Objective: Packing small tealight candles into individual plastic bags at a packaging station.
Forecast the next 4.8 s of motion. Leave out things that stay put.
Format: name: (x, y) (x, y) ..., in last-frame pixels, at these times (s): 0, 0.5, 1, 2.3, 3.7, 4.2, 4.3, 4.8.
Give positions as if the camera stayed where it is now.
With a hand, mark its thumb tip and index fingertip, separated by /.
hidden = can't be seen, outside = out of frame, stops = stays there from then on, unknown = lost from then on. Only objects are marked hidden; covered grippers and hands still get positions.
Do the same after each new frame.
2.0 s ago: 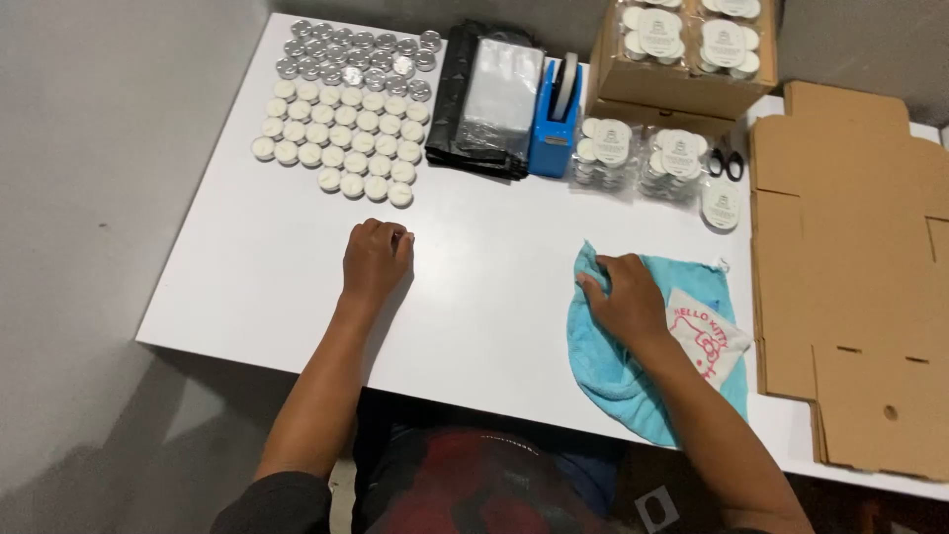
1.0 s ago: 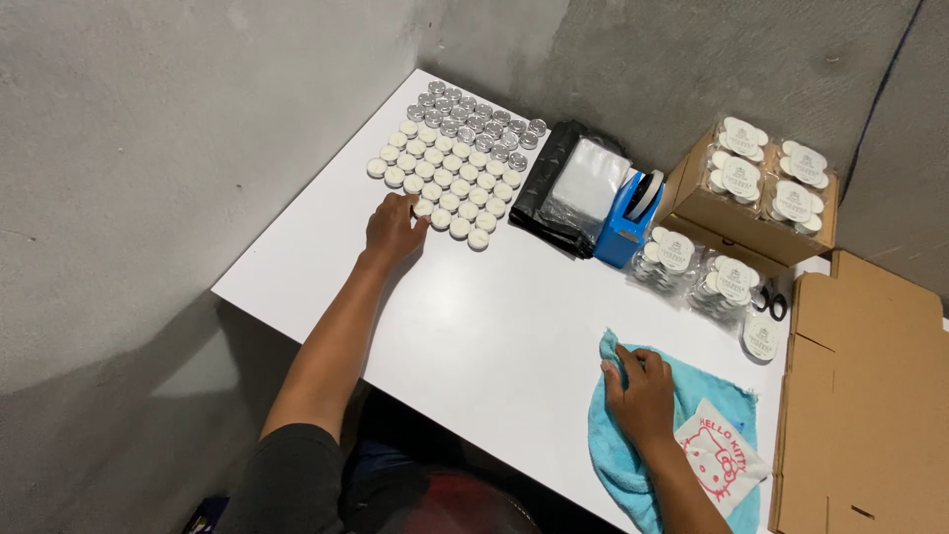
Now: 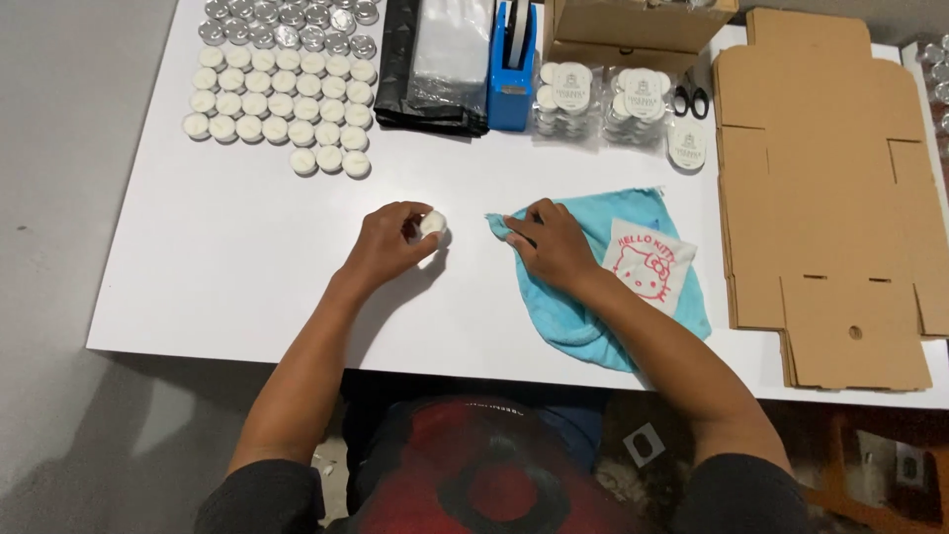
turquoise Hello Kitty cloth pouch: (611, 277) (591, 265) (592, 266) (588, 270) (631, 269) (620, 266) stops
white tealight candle: (432, 225) (476, 234) (492, 231) (491, 236) (508, 163) stops
left hand: (436, 238)/(427, 213) (493, 250)/(495, 232) (487, 233)/(489, 207) (487, 240)/(483, 207) (453, 191)/(447, 165) (312, 177)/(270, 147) (308, 176)/(267, 143) (306, 183)/(271, 151)
right hand: (511, 238)/(507, 224) (499, 245)/(487, 226) (510, 233)/(496, 227) (507, 237)/(513, 264) (550, 228)/(547, 219) (549, 228)/(542, 212) stops

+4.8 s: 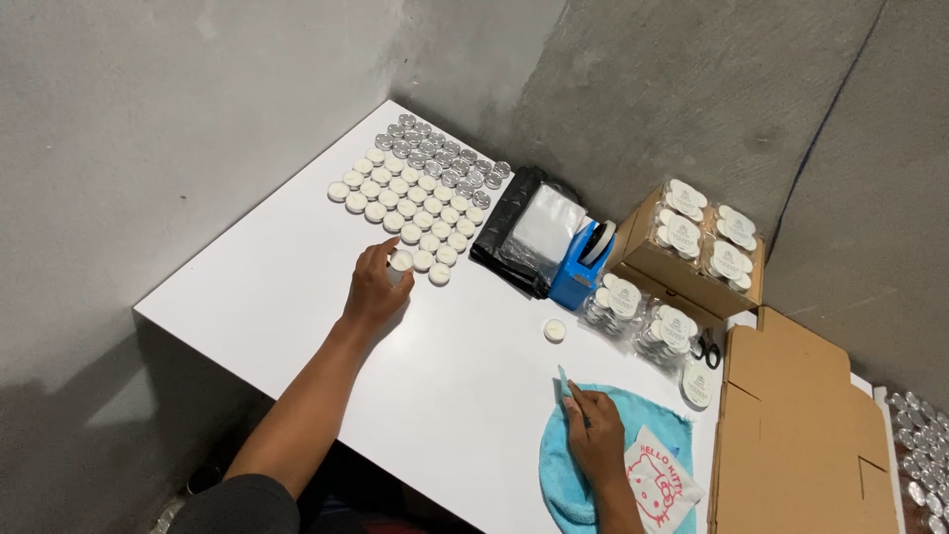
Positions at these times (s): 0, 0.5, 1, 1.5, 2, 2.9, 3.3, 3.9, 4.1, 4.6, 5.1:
turquoise Hello Kitty cloth pouch: (626, 463) (630, 472) (634, 453) (632, 455) (626, 457) (631, 455) (626, 460) (630, 452) (632, 453) (637, 471) (646, 482)
white tealight candle: (400, 261) (518, 347) (531, 375) (539, 386) (543, 376) (540, 390) (544, 380) (545, 378) (541, 384) (530, 337) (535, 320)
left hand: (406, 272)/(396, 239) (516, 358)/(525, 336) (533, 388)/(539, 374) (541, 395)/(552, 357) (546, 374)/(552, 361) (545, 396)/(554, 367) (547, 375)/(555, 352) (548, 384)/(554, 365) (550, 391)/(559, 375) (531, 349)/(536, 322) (537, 330)/(545, 304)
right hand: (570, 404)/(569, 382) (563, 393)/(558, 383) (557, 390)/(555, 377) (565, 385)/(560, 369) (560, 386)/(561, 375) (569, 387)/(565, 373) (564, 389)/(561, 377) (561, 387)/(567, 377) (567, 389)/(566, 374) (583, 398)/(575, 390) (592, 404)/(586, 399)

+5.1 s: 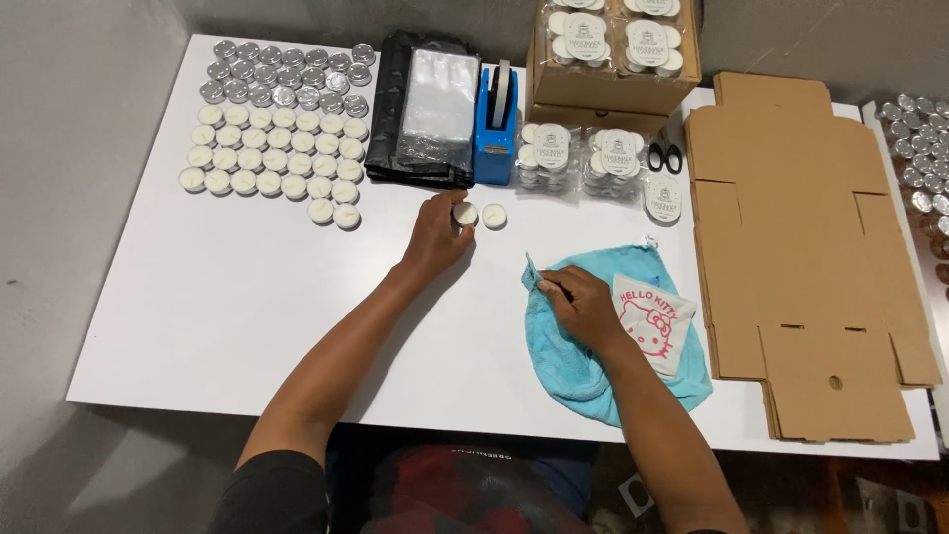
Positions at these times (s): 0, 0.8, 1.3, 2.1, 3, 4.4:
turquoise Hello Kitty cloth pouch: (618, 329) (605, 326) (597, 304) (608, 328) (608, 327) (592, 313)
white tealight candle: (320, 211) (320, 211) (315, 207) (330, 209) (475, 277) (484, 278)
left hand: (467, 225)/(462, 195) (318, 227)/(297, 198) (323, 222)/(297, 194) (339, 221)/(319, 194) (472, 292)/(477, 266) (478, 285)/(486, 256)
right hand: (543, 278)/(537, 275) (538, 288)/(536, 278) (541, 283)/(537, 274) (536, 288)/(531, 278) (514, 279)/(510, 272) (504, 268)/(493, 260)

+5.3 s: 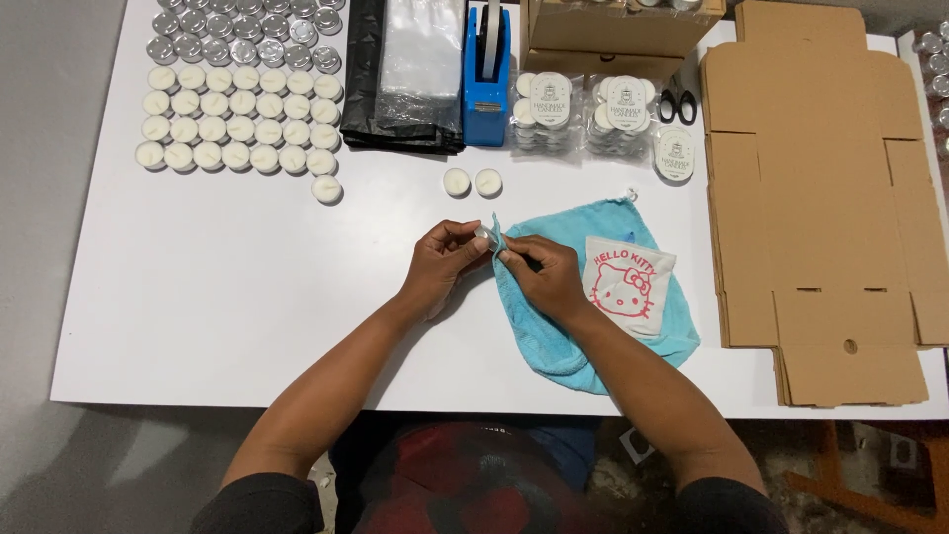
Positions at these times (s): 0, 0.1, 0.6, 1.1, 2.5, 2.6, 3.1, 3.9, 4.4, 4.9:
turquoise Hello Kitty cloth pouch: (598, 292) (597, 291) (595, 292) (601, 293) (603, 297) (610, 299) (624, 305) (621, 307) (609, 283) (607, 285)
white tealight candle: (485, 237) (484, 236) (487, 255) (493, 259) (475, 230) (455, 215) (424, 182) stops
left hand: (487, 241)/(482, 225) (488, 241)/(483, 225) (500, 256)/(499, 235) (490, 262)/(492, 223) (477, 244)/(474, 210) (458, 232)/(447, 190) (427, 198)/(409, 158) (343, 195)/(305, 163) (339, 191)/(296, 165) (334, 193)/(299, 167)
right hand: (504, 249)/(501, 241) (503, 251)/(500, 242) (501, 258)/(494, 244) (510, 246)/(500, 242) (518, 252)/(509, 247) (527, 253)/(520, 248) (546, 248)/(541, 247) (543, 250)/(536, 250) stops

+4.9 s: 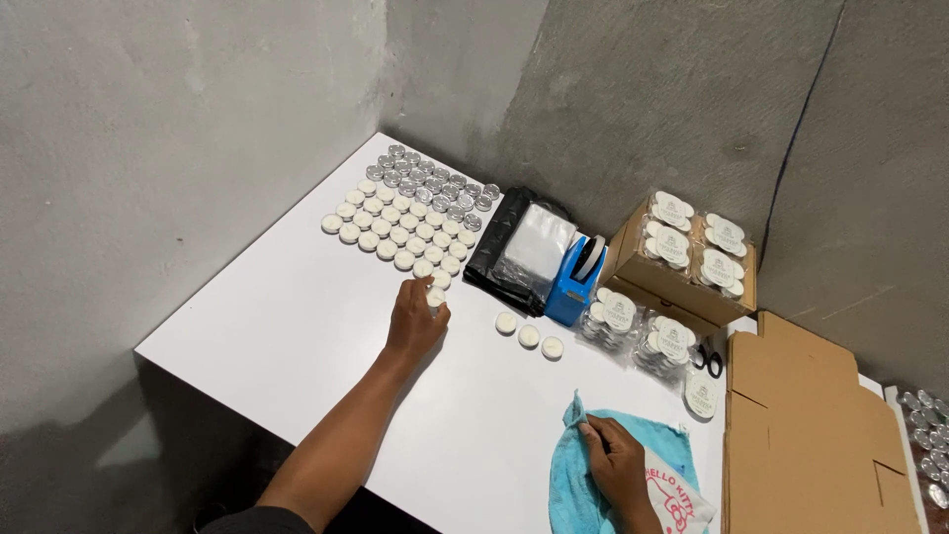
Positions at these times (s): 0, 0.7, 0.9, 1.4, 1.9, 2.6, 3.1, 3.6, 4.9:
turquoise Hello Kitty cloth pouch: (632, 478) (641, 498) (636, 486) (630, 480) stops
white tealight candle: (436, 298) (538, 390) (543, 397) (536, 405) (542, 405) (545, 396) (546, 389) (544, 398) (548, 399)
left hand: (441, 306)/(429, 278) (532, 398)/(544, 375) (538, 406)/(547, 383) (536, 418)/(546, 391) (538, 411)/(550, 379) (542, 395)/(547, 383) (550, 393)/(547, 381) (553, 403)/(554, 387) (549, 401)/(558, 386)
right hand: (583, 429)/(581, 418) (574, 410)/(565, 398) (572, 402)/(566, 389) (557, 410)/(551, 399) (563, 404)/(554, 392) (559, 407)/(558, 387) (555, 408)/(557, 398) stops

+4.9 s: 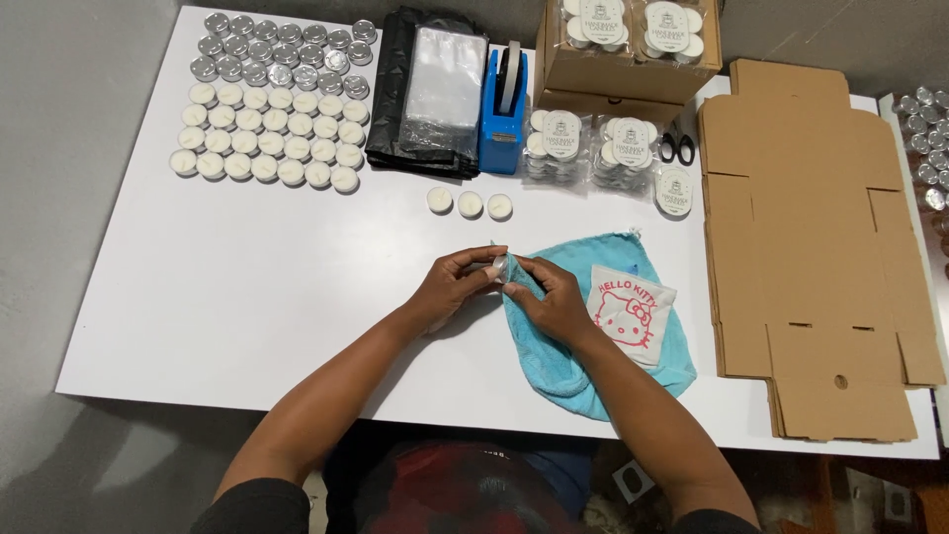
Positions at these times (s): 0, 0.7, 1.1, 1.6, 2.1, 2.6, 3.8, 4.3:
turquoise Hello Kitty cloth pouch: (599, 322) (599, 325) (612, 323) (627, 319) (629, 324) (630, 323) (626, 329) (621, 325)
white tealight candle: (498, 268) (495, 257) (435, 222) (409, 197) stops
small clear plastic bag: hidden hidden hidden hidden hidden (448, 85) (419, 248) (450, 288)
left hand: (499, 271)/(505, 250) (499, 274)/(490, 246) (438, 234)/(433, 204) (411, 212)/(401, 179) (412, 176)/(413, 164) (422, 139)/(427, 111) (419, 257)/(424, 250) (440, 273)/(442, 248)
right hand: (506, 283)/(505, 258) (507, 281)/(503, 274) (523, 274)/(517, 266) (559, 254)/(553, 248) (556, 257)/(553, 251) (555, 262)/(554, 248) (551, 260)/(551, 241) (545, 261)/(550, 234)

